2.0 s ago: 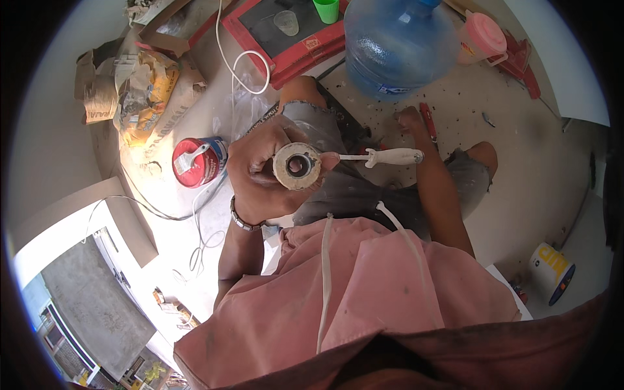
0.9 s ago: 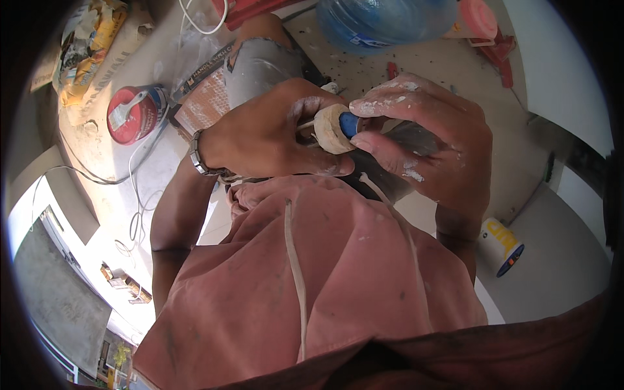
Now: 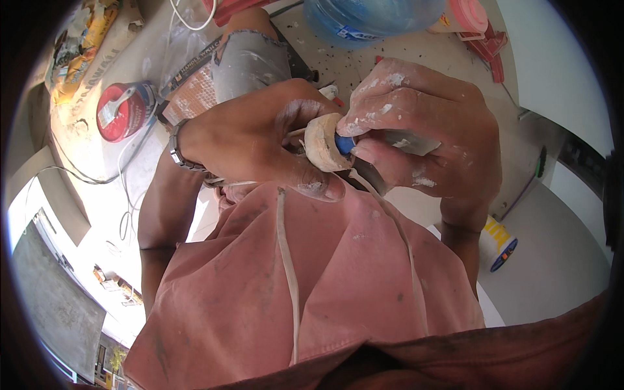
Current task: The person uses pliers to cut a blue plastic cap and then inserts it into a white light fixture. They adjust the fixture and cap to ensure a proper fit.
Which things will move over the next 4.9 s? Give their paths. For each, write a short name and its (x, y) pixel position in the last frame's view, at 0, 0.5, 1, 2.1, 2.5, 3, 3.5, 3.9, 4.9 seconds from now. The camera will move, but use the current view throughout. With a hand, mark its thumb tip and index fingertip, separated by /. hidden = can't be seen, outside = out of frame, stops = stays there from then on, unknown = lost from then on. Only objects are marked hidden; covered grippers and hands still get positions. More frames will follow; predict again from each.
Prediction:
white paint roller frame: (304, 144) (286, 127) (284, 161) (380, 99) (412, 104) (335, 47) outside outside (380, 11)
small blue plastic cap: (344, 142) (329, 117) (344, 129) hidden hidden hidden hidden hidden hidden
left hand: (329, 200)/(349, 172) (329, 153)/(334, 119) (321, 205)/(351, 168) unknown
right hand: (366, 150)/(359, 125) (354, 129)/(358, 105) (361, 141)/(369, 122) outside outside (425, 3)/outside (418, 123)/(381, 74) (448, 97)/(395, 90) (470, 137)/(460, 134)

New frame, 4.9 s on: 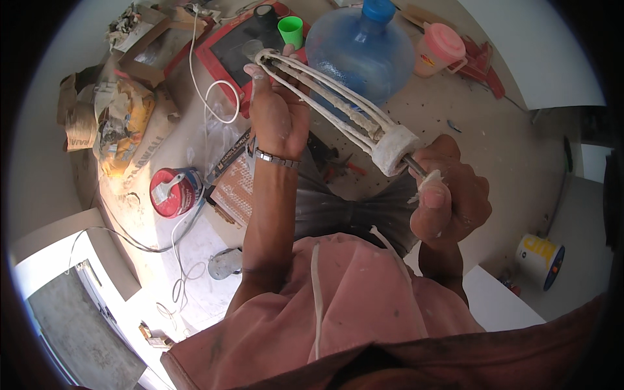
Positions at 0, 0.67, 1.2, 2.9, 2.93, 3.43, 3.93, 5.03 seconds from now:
white paint roller frame: (341, 105) (337, 121) (329, 123) (359, 138) (362, 140) (372, 154) (414, 165) (413, 176)
small blue plastic cap: hidden hidden hidden (274, 97) (278, 98) (278, 108) (345, 120) (322, 159)
left hand: (247, 69)/(278, 54) (249, 70)/(274, 54) (240, 70)/(270, 53) (301, 141)/(276, 61) (306, 144)/(280, 64) (298, 156)/(289, 70) (334, 158)/(326, 85) (295, 168)/(319, 146)
right hand: (413, 182)/(419, 180) (402, 208)/(418, 202) (388, 230)/(411, 207) (434, 164)/(392, 143) (435, 164)/(396, 144) (456, 202)/(437, 158) (484, 207)/(459, 199) (481, 215)/(447, 164)

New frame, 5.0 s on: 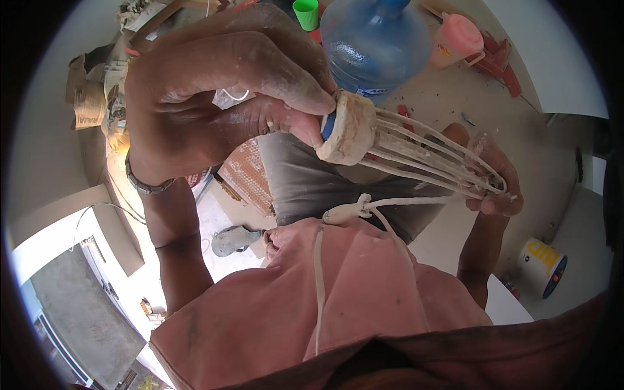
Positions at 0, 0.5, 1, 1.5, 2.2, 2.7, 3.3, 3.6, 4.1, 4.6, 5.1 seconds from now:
white paint roller frame: (424, 156) (399, 164) (423, 135) (350, 149) (448, 181) (435, 186) (435, 195) (436, 196) (437, 198) (439, 185) (448, 170)
small blue plastic cap: (329, 125) hidden hidden hidden (390, 154) (375, 155) (382, 170) (383, 184) (362, 190) (389, 167) (382, 131)
left hand: (300, 134)/(326, 110) (263, 102)/(329, 61) (289, 61)/(315, 45) (267, 99)/(292, 85) (367, 139)/(401, 127) (363, 144)/(434, 160) (362, 174)/(434, 191) (339, 174)/(420, 206) (342, 183)/(403, 220) (383, 151)/(447, 166) (360, 153)/(372, 96)
right hand: (492, 206)/(460, 151) (493, 240)/(486, 173) (509, 208)/(488, 148) (390, 279)/(398, 233) (536, 210)/(493, 205) (530, 199)/(487, 208) (517, 198)/(475, 209) (523, 197)/(484, 207) (527, 196)/(485, 205) (513, 183)/(471, 192) (545, 204)/(505, 203)

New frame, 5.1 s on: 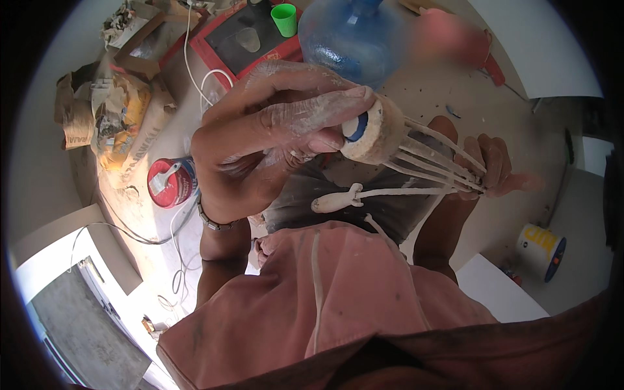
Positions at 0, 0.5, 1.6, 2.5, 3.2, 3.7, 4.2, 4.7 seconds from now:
white paint roller frame: (431, 161) (428, 143) (420, 124) (424, 137) (375, 97) (359, 107) (342, 103) (352, 93)
small blue plastic cap: (355, 126) (340, 94) (325, 64) (318, 89) (268, 58) hidden hidden hidden
left hand: (335, 149)/(343, 92) (337, 126)/(326, 63) (307, 78)/(306, 44) (311, 125)/(317, 69) (249, 47)/(274, 46) (260, 105)/(274, 82) (241, 116)/(245, 104) (238, 104)/(261, 109)
right hand: (536, 186)/(496, 189) (546, 184)/(512, 188) (545, 181)/(497, 187) (546, 173)/(496, 180) (555, 121)/(505, 163) (467, 72)/(432, 98) (337, 194)/(339, 171) (358, 178)/(365, 162)

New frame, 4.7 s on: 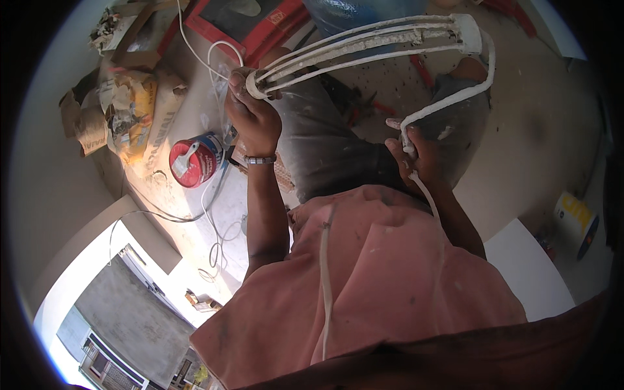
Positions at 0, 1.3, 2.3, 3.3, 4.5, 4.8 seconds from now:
white paint roller frame: (369, 44) (423, 22) (564, 73) (469, 68) hidden hidden
small blue plastic cap: hidden (284, 17) (240, 33) (327, 68) (307, 91) (307, 91)
orange-handled snips: (367, 105) (367, 105) (367, 105) (367, 105) (348, 82) (324, 83)
left hand: (233, 78)/(263, 76) (220, 21)/outside (212, 35)/(239, 16) (315, 70)/(329, 60) (299, 96)/(306, 85) (302, 95)/(305, 87)
right hand: (388, 140)/(395, 122) (423, 159)/(407, 137) (543, 108)/(540, 106) (457, 98)/(457, 101) (376, 84)/(376, 76) (351, 83)/(344, 73)

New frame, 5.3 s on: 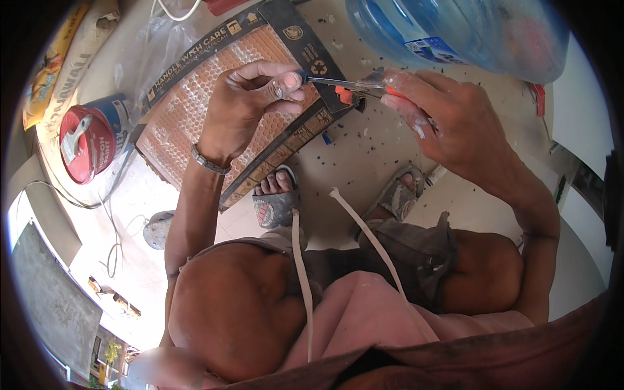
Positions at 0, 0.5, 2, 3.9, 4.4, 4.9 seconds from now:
small blue plastic cap: (301, 77) (302, 95) (333, 112) (304, 127) (288, 104) (295, 107)
orange-handled snips: (369, 89) (363, 106) (404, 134) (382, 136) (362, 109) (369, 121)
left hand: (290, 82)/(295, 72) (295, 107)/(297, 91) (329, 141)/(332, 94) (283, 128)/(297, 113) (271, 97)/(287, 93) (277, 104)/(285, 92)
right hand: (399, 108)/(390, 80) (392, 115)/(384, 93) (427, 131)/(408, 128) (409, 148)/(369, 117) (412, 135)/(365, 111) (420, 149)/(399, 137)

